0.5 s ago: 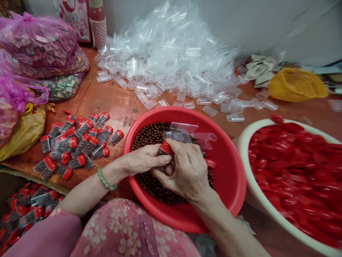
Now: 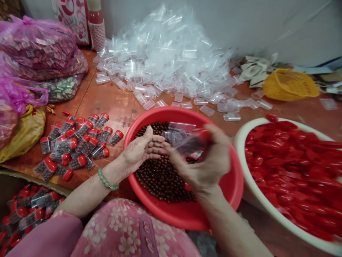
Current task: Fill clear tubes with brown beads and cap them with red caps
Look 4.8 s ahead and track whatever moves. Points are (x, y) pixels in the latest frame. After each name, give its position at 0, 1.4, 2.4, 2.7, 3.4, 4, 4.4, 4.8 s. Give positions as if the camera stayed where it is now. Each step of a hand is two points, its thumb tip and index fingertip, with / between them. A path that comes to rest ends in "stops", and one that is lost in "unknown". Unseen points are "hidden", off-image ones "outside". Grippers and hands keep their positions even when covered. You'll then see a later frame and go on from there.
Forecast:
bead-filled clear tube with red cap: (192, 144) (152, 155) hidden hidden hidden hidden hidden hidden
clear uncapped tube: hidden hidden (168, 130) (168, 131) (172, 134) (173, 134) (165, 147) (158, 153)
right hand: (163, 153)/(185, 126) (150, 167)/(156, 139) (173, 135)/(168, 135) (171, 135)/(165, 131) (178, 133)/(173, 124) (174, 141)/(169, 123) (158, 156)/(156, 146) (147, 161)/(143, 163)

